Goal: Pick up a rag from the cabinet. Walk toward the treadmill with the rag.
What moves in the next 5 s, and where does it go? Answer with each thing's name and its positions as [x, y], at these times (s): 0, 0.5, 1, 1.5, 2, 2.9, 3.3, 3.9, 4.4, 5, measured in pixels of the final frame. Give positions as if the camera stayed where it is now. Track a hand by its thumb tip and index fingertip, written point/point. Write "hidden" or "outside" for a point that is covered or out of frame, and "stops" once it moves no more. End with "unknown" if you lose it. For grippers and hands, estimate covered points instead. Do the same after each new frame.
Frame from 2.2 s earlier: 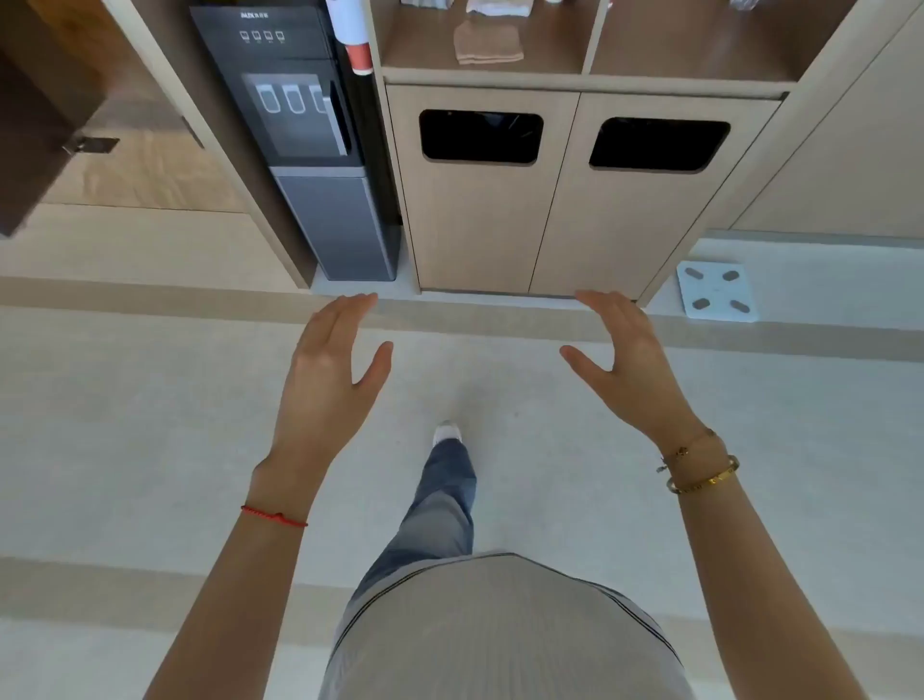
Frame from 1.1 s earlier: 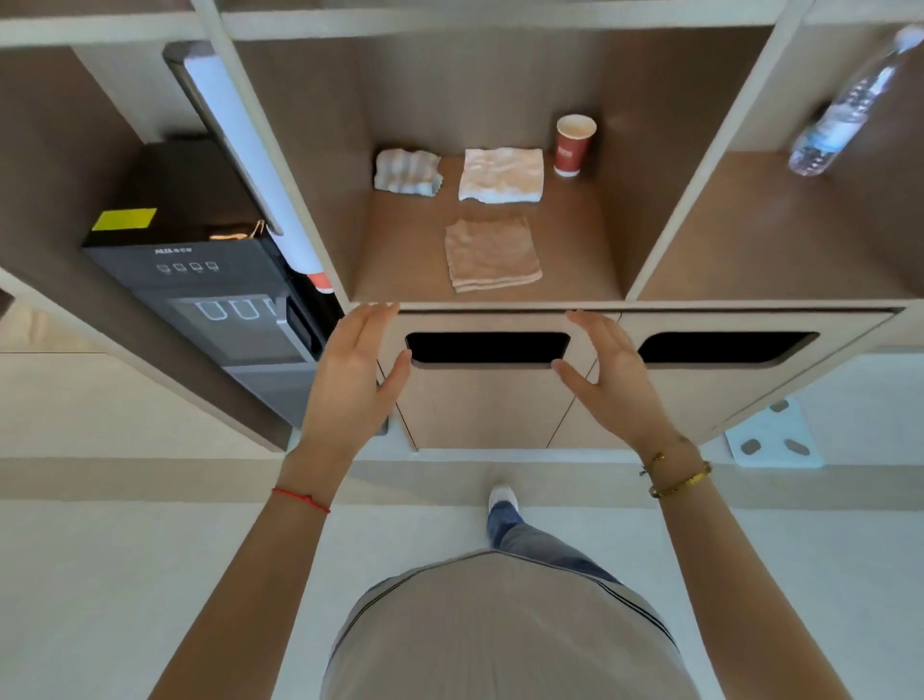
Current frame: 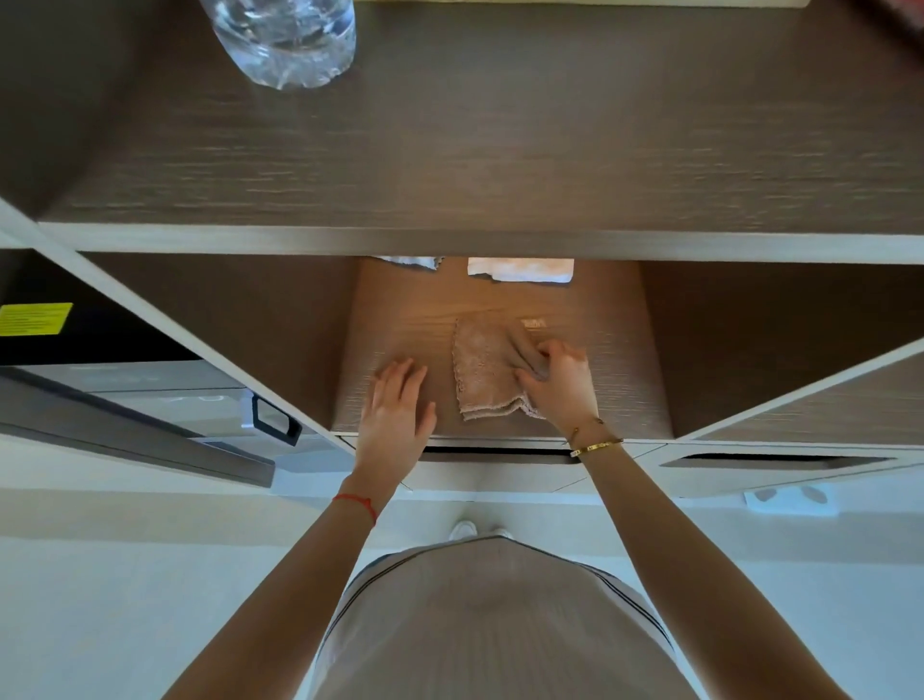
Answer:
tan folded rag: [498, 367] [543, 399] [665, 569] outside outside hidden hidden hidden hidden hidden
left hand: [430, 403]/[419, 370] [443, 409]/[446, 381] [541, 491]/[558, 469] outside outside unknown
right hand: [522, 370]/[538, 354] [554, 407]/[574, 394] [669, 580]/[699, 578] outside unknown

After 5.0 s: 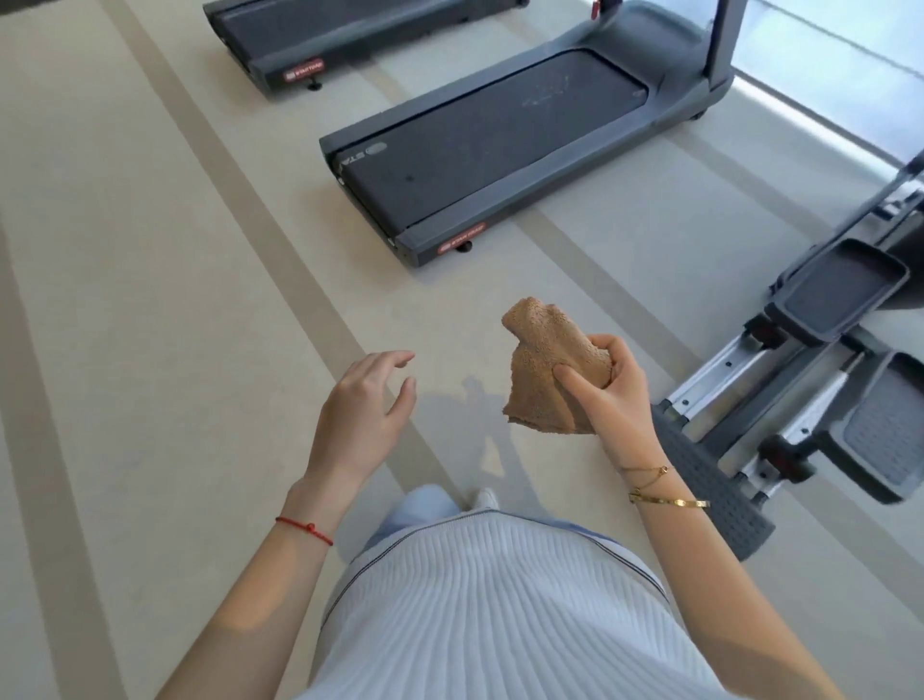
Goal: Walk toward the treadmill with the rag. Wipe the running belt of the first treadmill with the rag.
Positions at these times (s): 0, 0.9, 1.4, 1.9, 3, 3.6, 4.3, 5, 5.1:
tan folded rag: [553, 368] [468, 66] [473, 21] [454, 36] [428, 165] [407, 166] [366, 155] [362, 160] [372, 150]
left hand: [406, 381]/[410, 358] [382, 74]/[381, 68] [403, 32]/[400, 30] [403, 59]/[395, 54] [394, 193]/[384, 187] [386, 191]/[374, 185] stops
right hand: [560, 368]/[575, 350] [471, 64]/[477, 52] [477, 21]/[479, 10] [456, 35]/[456, 27] [423, 174]/[415, 165] [403, 173]/[393, 167] [359, 160]/[351, 153] [357, 167]/[347, 161] [367, 156]/[358, 149]

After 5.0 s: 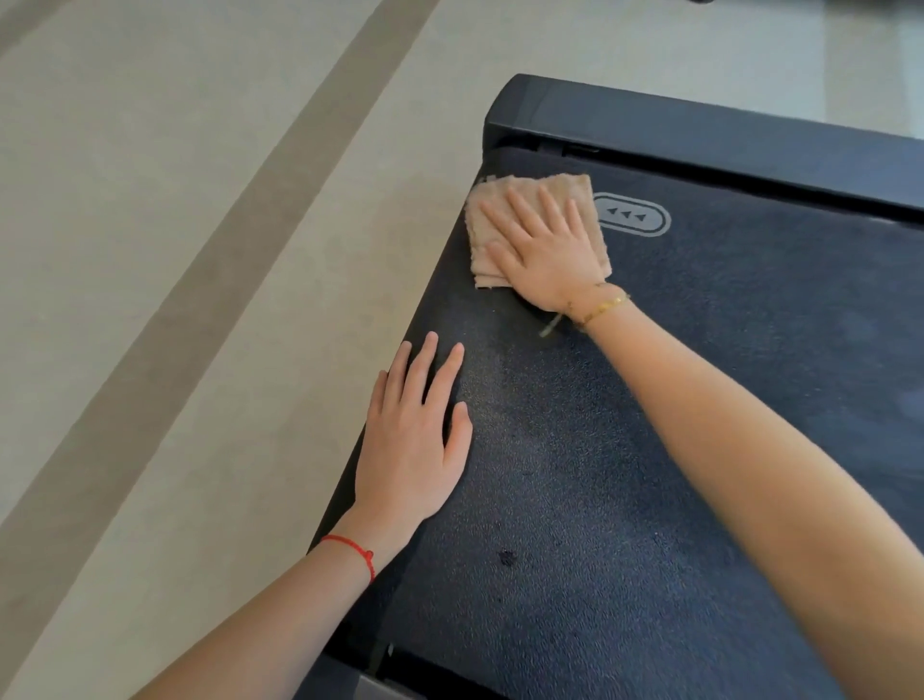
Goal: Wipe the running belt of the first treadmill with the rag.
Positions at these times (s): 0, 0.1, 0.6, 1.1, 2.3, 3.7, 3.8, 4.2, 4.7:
tan folded rag: [536, 231] [604, 225] [573, 412] [478, 526] [703, 598] [726, 320] [692, 395] [800, 621] [803, 622]
left hand: [456, 404]/[451, 348] [456, 402]/[451, 347] [452, 407]/[451, 354] [377, 526]/[378, 466] [546, 438]/[548, 382] [552, 422]/[550, 366] [546, 422]/[550, 366] [546, 436]/[546, 379] [589, 457]/[586, 395]
right hand: [496, 241]/[491, 200] [564, 230]/[570, 190] [526, 436]/[514, 374] [427, 561]/[415, 488] [643, 600]/[641, 521] [672, 321]/[683, 274] [639, 403]/[645, 345] [727, 606]/[746, 534] [739, 616]/[743, 539]

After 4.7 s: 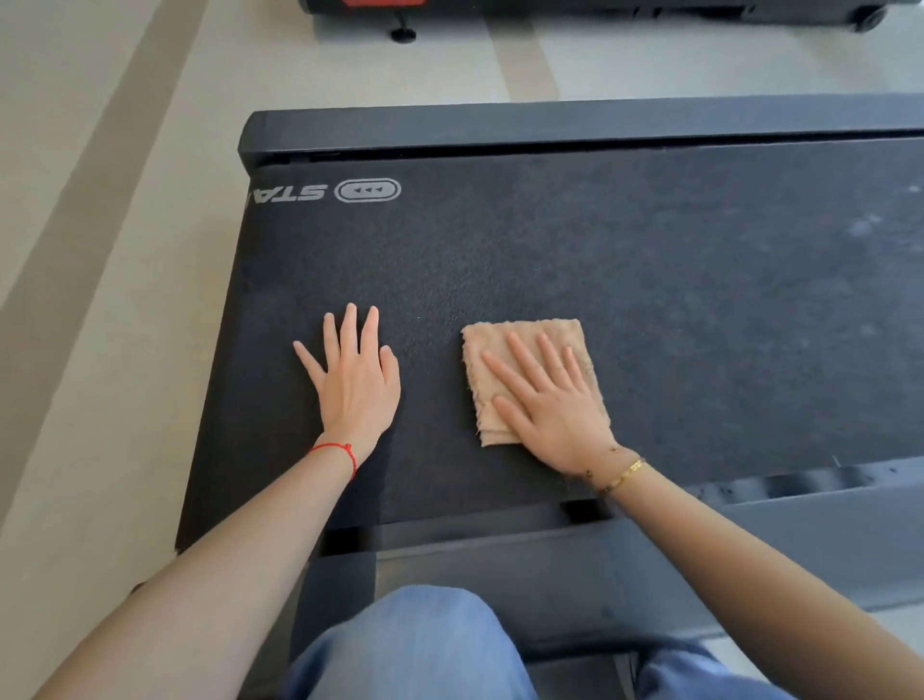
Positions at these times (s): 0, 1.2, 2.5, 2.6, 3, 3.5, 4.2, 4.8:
tan folded rag: [533, 381] [544, 220] [563, 299] [544, 347] [585, 350] [624, 374] [634, 273] [583, 188]
left hand: [384, 348]/[369, 308] [435, 294]/[418, 258] [430, 299]/[417, 265] [430, 299]/[417, 267] [433, 306]/[420, 273] [439, 322]/[425, 287] [498, 303]/[483, 267] [502, 304]/[484, 268]
right hand: [501, 396]/[489, 352] [516, 226]/[512, 198] [528, 316]/[519, 275] [511, 371]/[495, 325] [549, 368]/[541, 323] [591, 391]/[577, 348] [600, 277]/[597, 245] [553, 192]/[554, 169]

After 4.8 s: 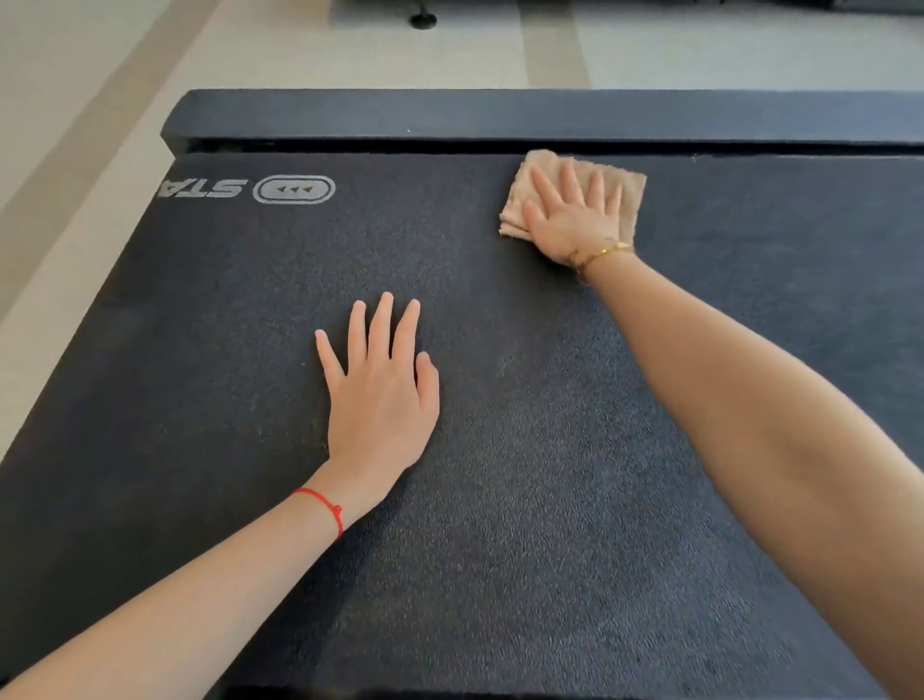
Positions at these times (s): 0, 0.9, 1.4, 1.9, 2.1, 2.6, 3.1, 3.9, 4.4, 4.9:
tan folded rag: [573, 202] [486, 254] [540, 399] [530, 395] [600, 387] [536, 506] [585, 554] [737, 430] [676, 309] [621, 199]
left hand: [420, 355]/[407, 302] [417, 355]/[407, 304] [417, 354]/[408, 302] [412, 353]/[407, 302] [411, 350]/[408, 300] [409, 354]/[406, 302] [443, 375]/[446, 322] [550, 341]/[539, 289] [566, 346]/[545, 292] [568, 346]/[541, 292]
right hand: [529, 206]/[539, 175] [448, 267]/[436, 227] [496, 429]/[471, 370] [481, 417]/[464, 356] [558, 399]/[543, 343] [479, 542]/[460, 464] [522, 583]/[510, 495] [689, 434]/[673, 373] [633, 319]/[618, 273] [583, 207]/[574, 173]

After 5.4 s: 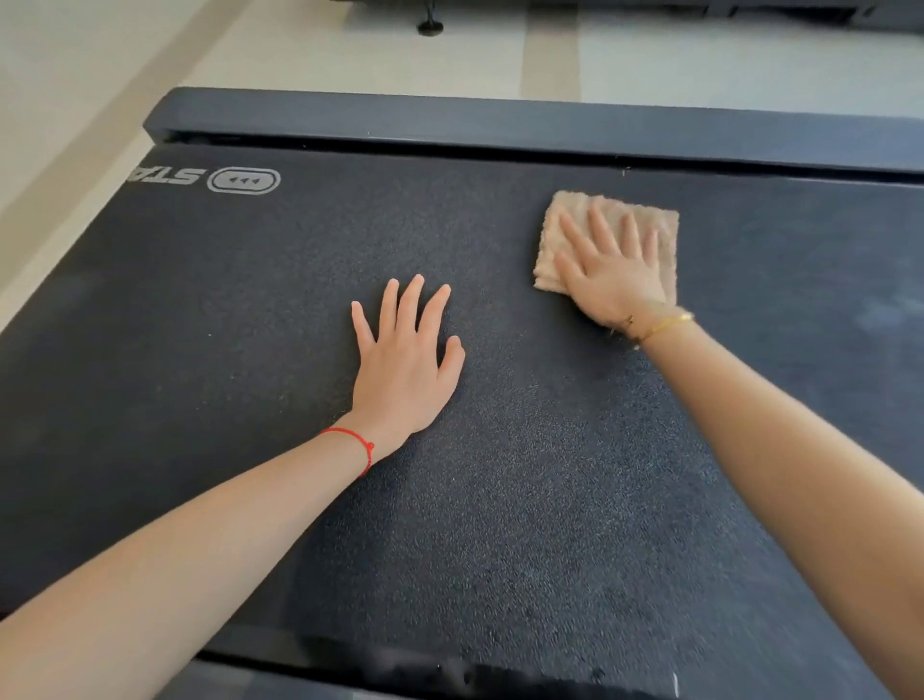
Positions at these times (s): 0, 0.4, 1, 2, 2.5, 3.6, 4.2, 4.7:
tan folded rag: [608, 248] [627, 362] [618, 477] [691, 478] [641, 313] [668, 391] [646, 576] [788, 548]
left hand: [450, 337]/[438, 286] [451, 336]/[440, 287] [449, 337]/[437, 288] [532, 354]/[528, 304] [534, 361]/[528, 308] [533, 358]/[528, 308] [541, 362]/[539, 312] [614, 368]/[616, 315]
right hand: [562, 255]/[566, 216] [580, 373]/[573, 321] [569, 492]/[562, 424] [639, 488]/[631, 421] [592, 322]/[585, 277] [616, 404]/[606, 345] [589, 604]/[578, 520] [718, 554]/[712, 477]

